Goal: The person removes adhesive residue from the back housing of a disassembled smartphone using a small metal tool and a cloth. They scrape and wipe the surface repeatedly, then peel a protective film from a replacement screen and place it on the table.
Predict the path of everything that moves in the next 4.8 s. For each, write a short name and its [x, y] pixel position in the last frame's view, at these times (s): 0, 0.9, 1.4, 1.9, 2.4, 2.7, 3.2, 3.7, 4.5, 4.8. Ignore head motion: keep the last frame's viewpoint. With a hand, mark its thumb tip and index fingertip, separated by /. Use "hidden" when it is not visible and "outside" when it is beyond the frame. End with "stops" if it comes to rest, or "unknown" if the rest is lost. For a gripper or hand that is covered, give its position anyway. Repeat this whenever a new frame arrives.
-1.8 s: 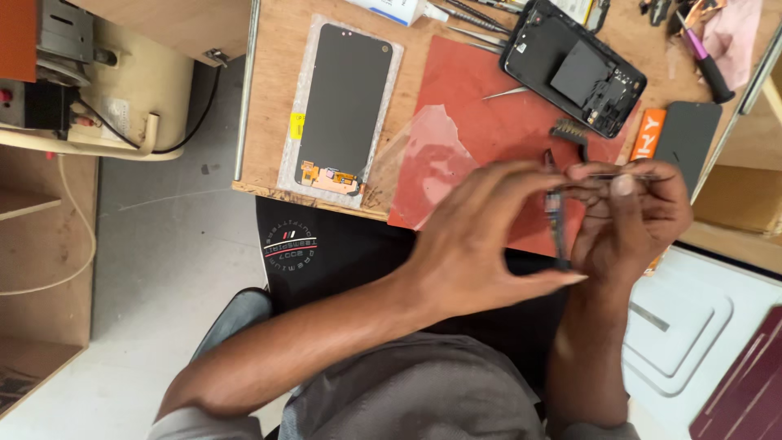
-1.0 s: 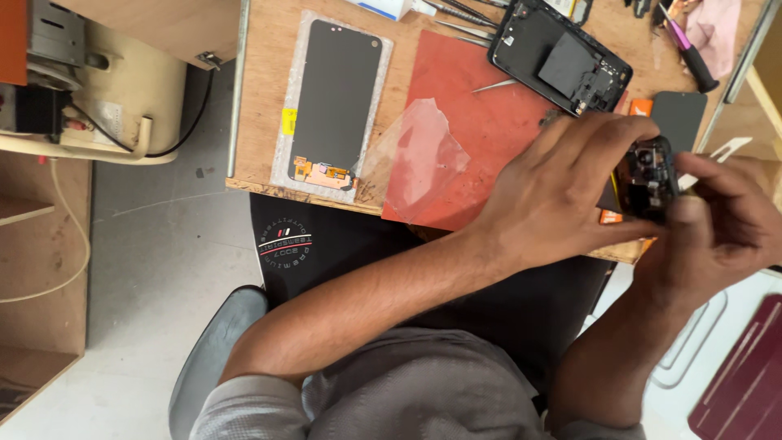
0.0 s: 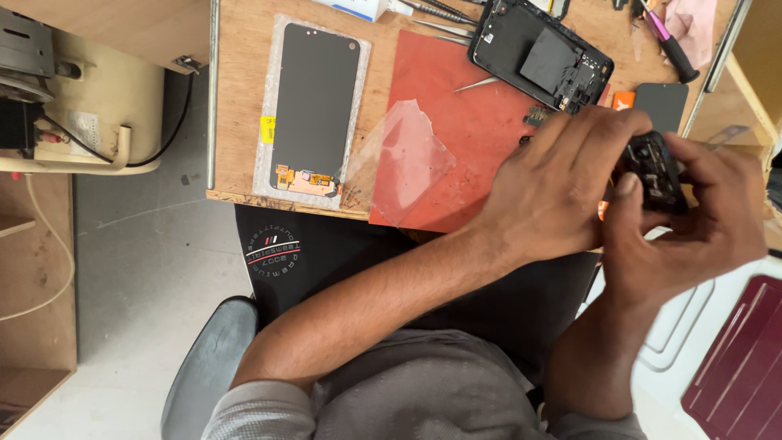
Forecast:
smartphone mid-frame with silver and black face: [651, 174] [471, 195] [473, 196] [477, 194] [474, 191] [477, 185] [475, 196] stops
small metal scalpel blade: [722, 138] [454, 183] [449, 189] hidden hidden hidden hidden [459, 189] stops
left hand: [651, 199]/[644, 116] [434, 245]/[434, 153] [433, 247]/[435, 158] [437, 246]/[433, 159] [439, 242]/[429, 155] [441, 243]/[427, 151] [446, 251]/[411, 135] [447, 246]/[428, 165] [447, 246]/[418, 184] [447, 244]/[417, 186]
right hand: [640, 194]/[668, 163] [443, 184]/[456, 177] [435, 187]/[450, 183] [438, 190]/[443, 196] [462, 169]/[466, 175] [450, 179]/[449, 179] [478, 154]/[490, 159] [449, 190]/[460, 181] [440, 192]/[464, 196] [437, 188]/[459, 191]

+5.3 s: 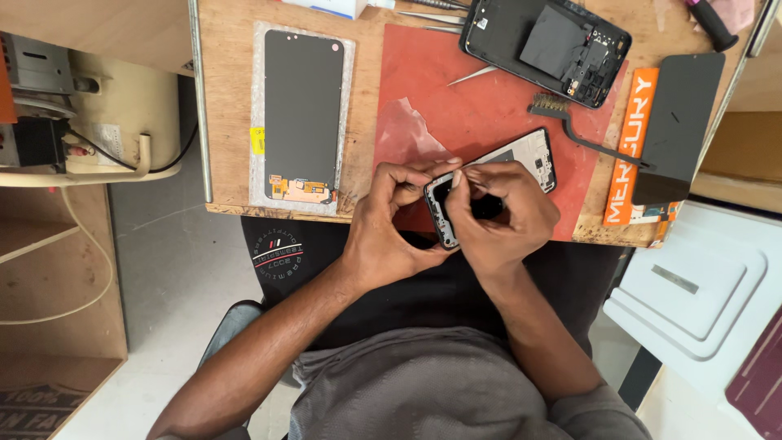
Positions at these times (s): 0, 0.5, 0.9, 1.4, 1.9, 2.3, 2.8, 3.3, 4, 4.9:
small metal scalpel blade: [473, 185] [505, 160] [528, 143] [541, 142] [462, 192] [459, 193] [460, 180] [458, 181] [456, 192] [456, 197]
left hand: [458, 242]/[424, 184] [458, 239]/[423, 184] [462, 239]/[425, 181] [462, 241]/[437, 173] [461, 241]/[432, 177] [460, 240]/[429, 180] stops
right hand: [457, 172]/[475, 184] [449, 183]/[464, 197] [517, 139]/[531, 149] [534, 141]/[544, 139] [447, 192]/[460, 181] [446, 187]/[459, 181] [446, 177]/[464, 176] [446, 180]/[464, 182] [444, 190]/[454, 182] [441, 189]/[453, 185]

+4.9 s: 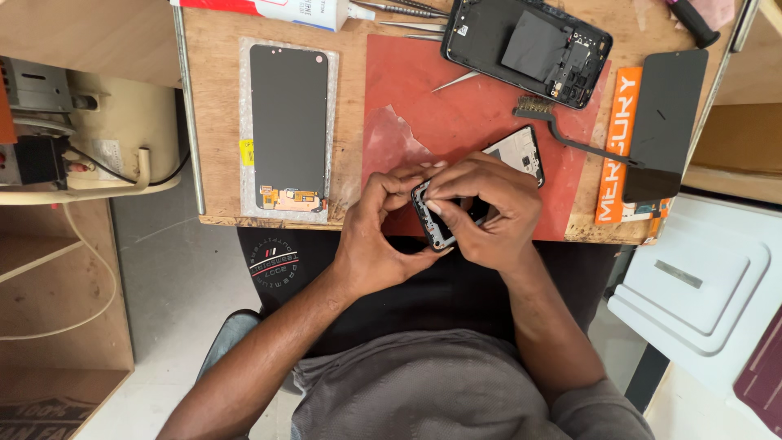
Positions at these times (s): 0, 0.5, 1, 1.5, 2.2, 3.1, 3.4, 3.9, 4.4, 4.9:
small metal scalpel blade: [442, 200] [446, 190] [438, 196] [444, 183] hidden hidden hidden hidden [562, 125] [555, 131]
left hand: [448, 245]/[416, 189] [446, 246]/[413, 188] [445, 245]/[414, 187] [446, 244]/[413, 186] [446, 243]/[414, 188] [449, 243]/[413, 191] [452, 250]/[420, 176] [447, 245]/[414, 184] [449, 247]/[416, 187] [446, 253]/[441, 170]
right hand: [428, 194]/[439, 189] [432, 185]/[444, 183] [420, 193]/[431, 186] [433, 177]/[446, 174] [433, 182]/[447, 183] [509, 137]/[517, 145] [475, 158]/[488, 170] [470, 161]/[476, 173] [549, 118]/[560, 126] [539, 127]/[549, 121]

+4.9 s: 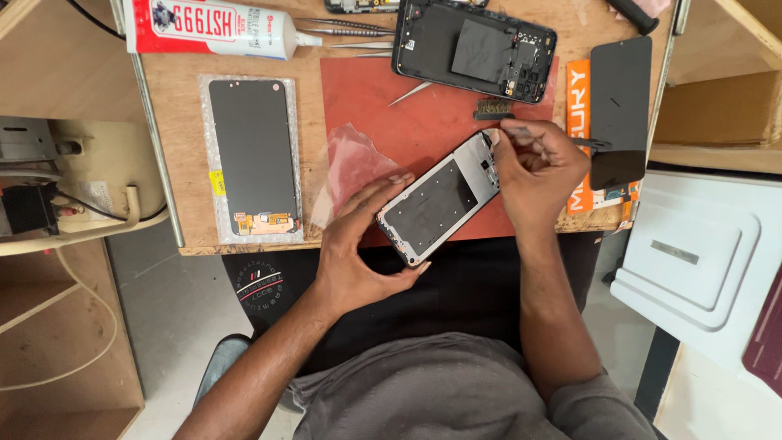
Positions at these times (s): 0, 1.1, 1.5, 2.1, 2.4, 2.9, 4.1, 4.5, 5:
small metal scalpel blade: [513, 132] hidden hidden hidden hidden hidden [433, 187] [457, 173] hidden
right hand: [498, 130]/[506, 123] [493, 142]/[484, 139] [484, 137]/[482, 135] [466, 141]/[473, 146] [453, 148]/[462, 157] [448, 148]/[454, 157] [432, 181]/[440, 175] [439, 169]/[448, 164] [416, 194]/[423, 189]

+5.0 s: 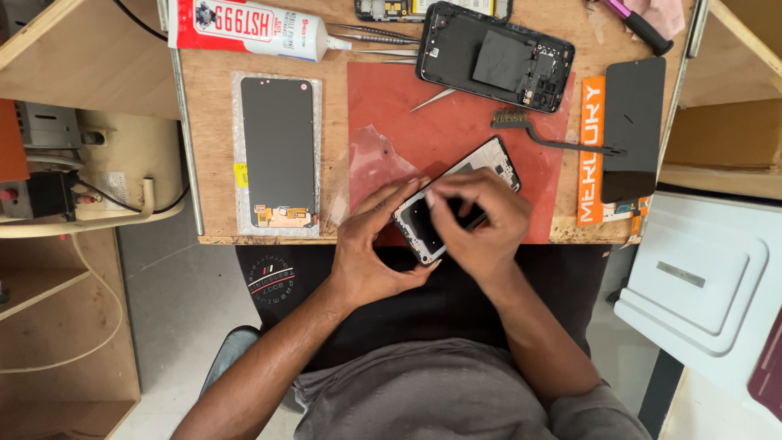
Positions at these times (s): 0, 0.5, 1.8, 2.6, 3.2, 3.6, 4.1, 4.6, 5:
smartphone mid-frame with silver and black face: [456, 200] [455, 199] [447, 200] [446, 199] [449, 204] [450, 207] [445, 209] [439, 206] [445, 208]
black cleaning brush with bent handle: [542, 143] [542, 143] [465, 221] [472, 216] [534, 171] [517, 190] [524, 174] [524, 163] [627, 114]
left hand: [431, 257]/[418, 177] [431, 257]/[417, 177] [419, 253]/[409, 171] [420, 252]/[406, 178] [428, 262]/[405, 199] [423, 264]/[399, 205] [422, 268]/[398, 209] [420, 264]/[395, 201] [424, 260]/[400, 197]
right hand: [432, 194]/[440, 189] [447, 172]/[459, 180] [493, 210]/[479, 195] [503, 201]/[494, 187] [550, 185]/[549, 171] [558, 183]/[544, 170] [539, 179]/[537, 169] [544, 181]/[540, 173] [623, 147]/[637, 100]

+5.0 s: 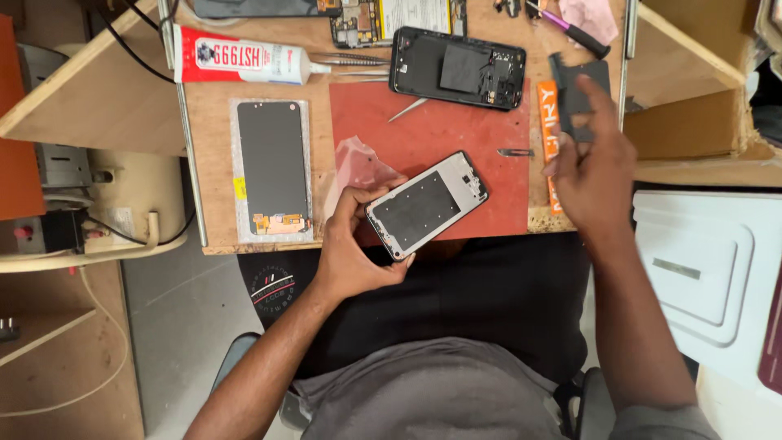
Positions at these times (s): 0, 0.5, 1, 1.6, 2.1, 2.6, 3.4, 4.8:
small metal scalpel blade: [514, 153] [506, 153] [511, 142] [506, 149] [517, 184] [531, 199] [484, 154] [485, 162]
black cleaning brush with bent handle: [566, 110] [523, 117] stops
left hand: [413, 254]/[386, 199] [413, 255]/[387, 198] [413, 256]/[387, 200] [414, 257]/[384, 203] [412, 255]/[384, 200] [411, 255]/[385, 199] [418, 263]/[388, 208] [422, 269]/[410, 197]
right hand: [575, 142]/[577, 101] [518, 159]/[522, 141] [517, 157]/[519, 149] [515, 151]/[520, 148] [530, 187]/[528, 178] [545, 209]/[525, 185] [475, 154]/[479, 152] [479, 163]/[483, 165]

